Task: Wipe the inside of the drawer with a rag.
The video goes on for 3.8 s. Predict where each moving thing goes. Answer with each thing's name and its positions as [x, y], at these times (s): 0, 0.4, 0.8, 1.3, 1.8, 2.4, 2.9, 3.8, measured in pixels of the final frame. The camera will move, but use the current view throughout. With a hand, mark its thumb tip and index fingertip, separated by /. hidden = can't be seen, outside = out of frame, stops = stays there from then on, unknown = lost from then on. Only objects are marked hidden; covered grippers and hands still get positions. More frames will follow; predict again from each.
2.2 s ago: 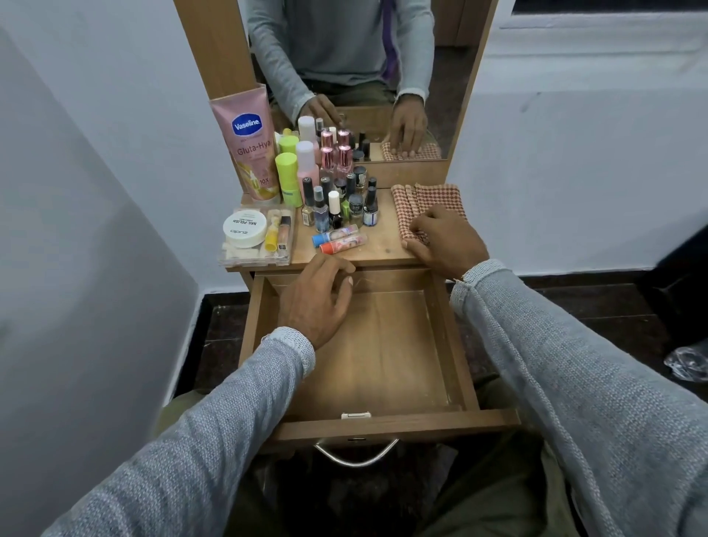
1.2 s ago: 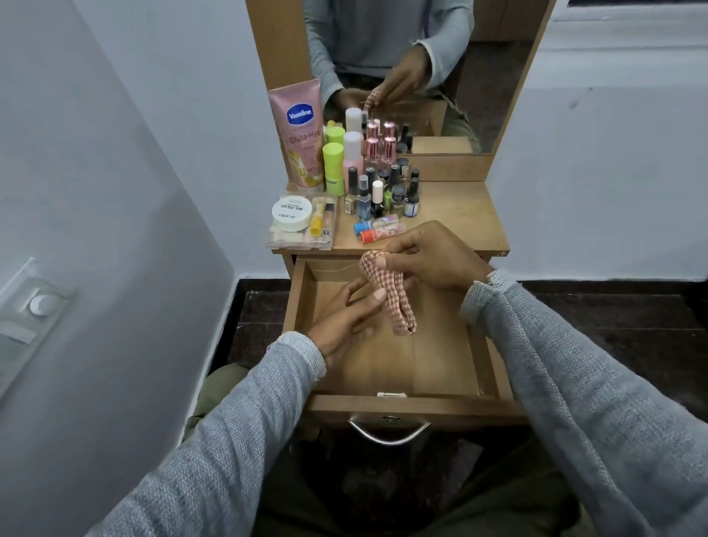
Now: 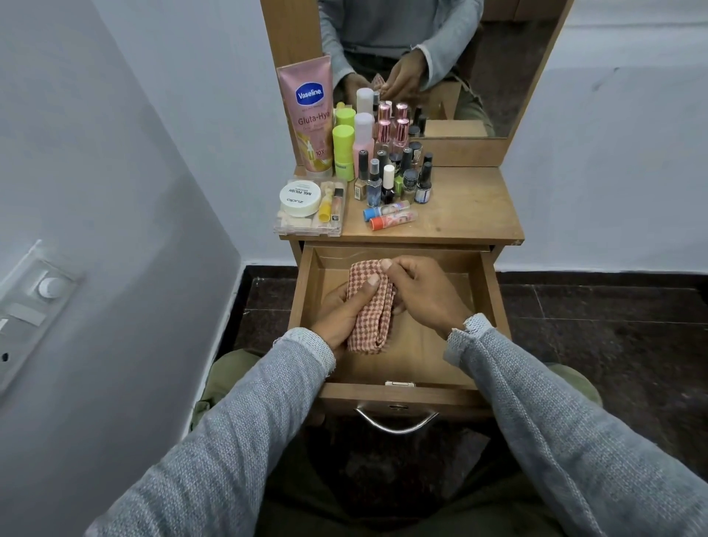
red and white checkered rag: [371, 307] [364, 302] [364, 307] [365, 301] [384, 294] [384, 297] [376, 290] [339, 278]
left hand: [379, 284]/[383, 290] [381, 271]/[373, 272] [346, 260]/[367, 275] [340, 255]/[361, 267] [369, 281]/[369, 304] [380, 301]/[372, 298] [309, 272]/[307, 251] [319, 288]/[307, 257]
right hand: [383, 259]/[383, 281] [378, 260]/[373, 271] [368, 269]/[366, 275] [376, 267]/[372, 266] [401, 265]/[394, 271] [382, 286]/[385, 277] [390, 299]/[384, 281] [335, 292]/[322, 271]

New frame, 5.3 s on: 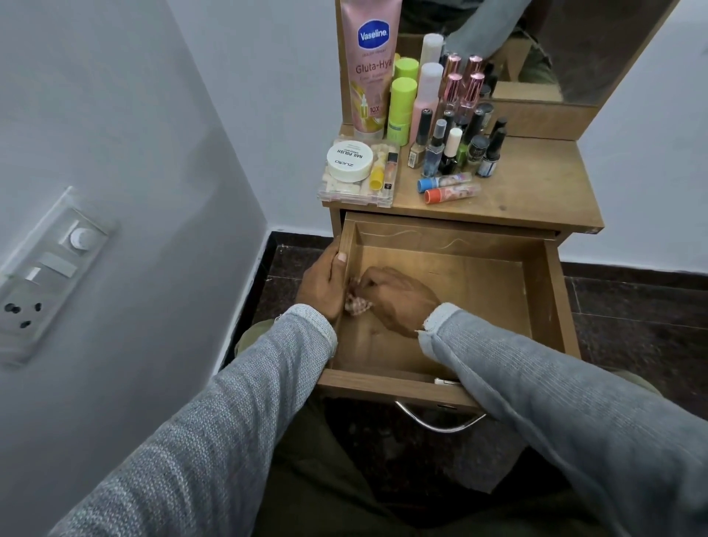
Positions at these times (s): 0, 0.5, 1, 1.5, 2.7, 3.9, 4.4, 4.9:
red and white checkered rag: [357, 303] [370, 262] [421, 267] [444, 269] [360, 337] [377, 287] [474, 274] [467, 321]
left hand: [340, 253]/[347, 236] [346, 250]/[353, 231] [342, 255]/[348, 223] [346, 250]/[352, 222] [338, 252]/[341, 230] [345, 254]/[343, 232] [342, 255]/[350, 229] [343, 254]/[355, 227]
right hand: [369, 302]/[351, 286] [389, 264]/[369, 252] [436, 271]/[420, 255] [461, 277]/[441, 259] [366, 335]/[356, 335] [400, 283]/[377, 272] [494, 274]/[485, 258] [491, 322]/[485, 300]

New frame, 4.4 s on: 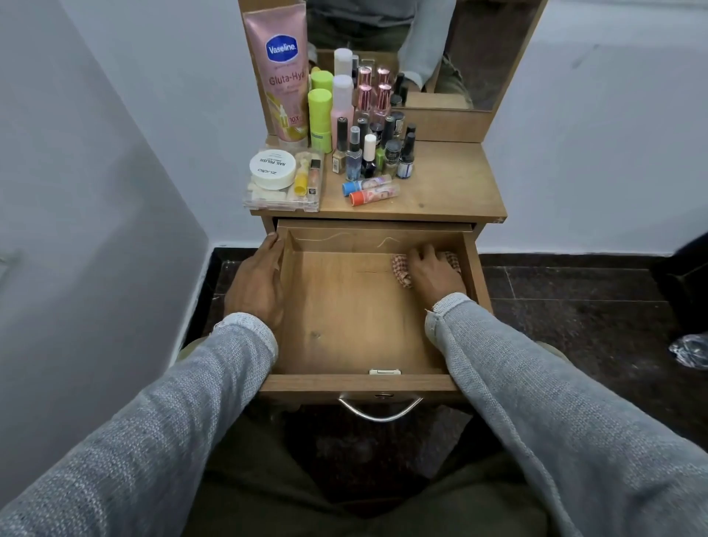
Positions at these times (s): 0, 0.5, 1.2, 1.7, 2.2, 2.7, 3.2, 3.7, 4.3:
red and white checkered rag: [407, 269] [403, 313] [408, 319] [404, 275] [425, 242] [370, 241] [292, 237] [422, 245] [395, 245]
right hand: [424, 268]/[416, 253] [424, 311]/[417, 292] [424, 314]/[419, 296] [421, 278]/[416, 264] [423, 253]/[435, 243] [372, 253]/[375, 241] [294, 251]/[290, 234] [421, 258]/[430, 248] [396, 256]/[403, 244]

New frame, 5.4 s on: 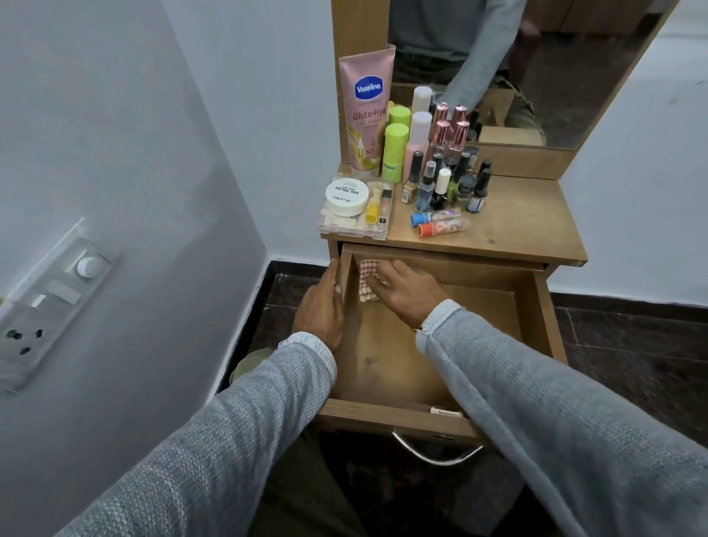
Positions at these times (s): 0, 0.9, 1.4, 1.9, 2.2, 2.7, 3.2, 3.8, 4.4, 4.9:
red and white checkered rag: [370, 279] [370, 272] [429, 275] [476, 276] [545, 289] [422, 288] [361, 297] [355, 351] [350, 376] [361, 297]
right hand: [388, 301]/[382, 284] [364, 290]/[351, 268] [437, 299]/[435, 286] [462, 302]/[450, 287] [487, 299]/[492, 299] [435, 300]/[427, 284] [364, 303]/[360, 285] [360, 358]/[350, 342] [358, 371]/[338, 365] [372, 295]/[361, 285]

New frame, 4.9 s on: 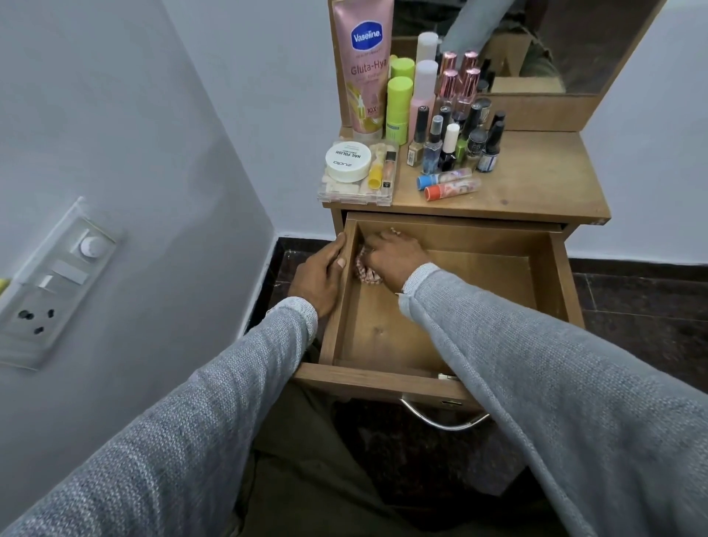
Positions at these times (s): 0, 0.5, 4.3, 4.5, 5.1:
red and white checkered rag: [367, 267] [360, 346] hidden [505, 302] hidden
right hand: [378, 264]/[367, 255] [366, 332]/[350, 327] unknown

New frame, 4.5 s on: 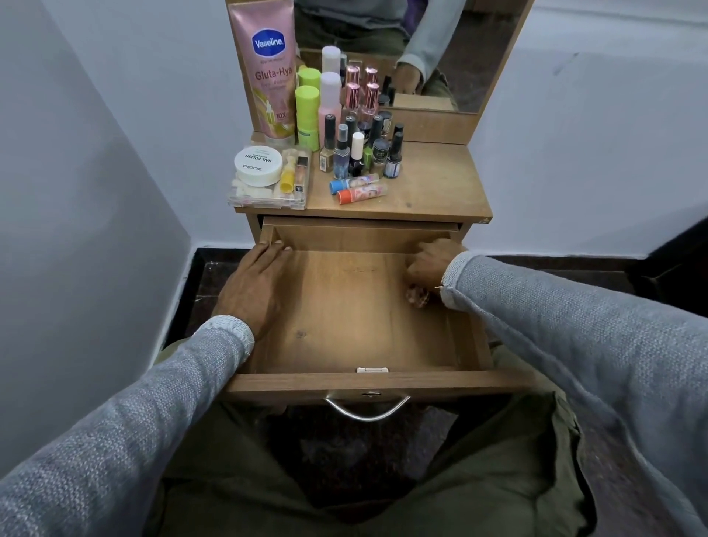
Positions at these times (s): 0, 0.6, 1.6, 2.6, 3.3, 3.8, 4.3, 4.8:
red and white checkered rag: [418, 296] hidden [298, 265] [298, 293] [401, 270] [406, 299] [411, 331] [302, 353]
left hand: [257, 288]/[283, 244] [256, 281]/[272, 237] [265, 269]/[265, 236] [262, 271]/[267, 233] [255, 277]/[268, 234] unknown
right hand: [422, 277]/[419, 273] [429, 315]/[431, 304] [314, 270]/[301, 252] [308, 286]/[283, 275] [410, 267]/[413, 267] unknown

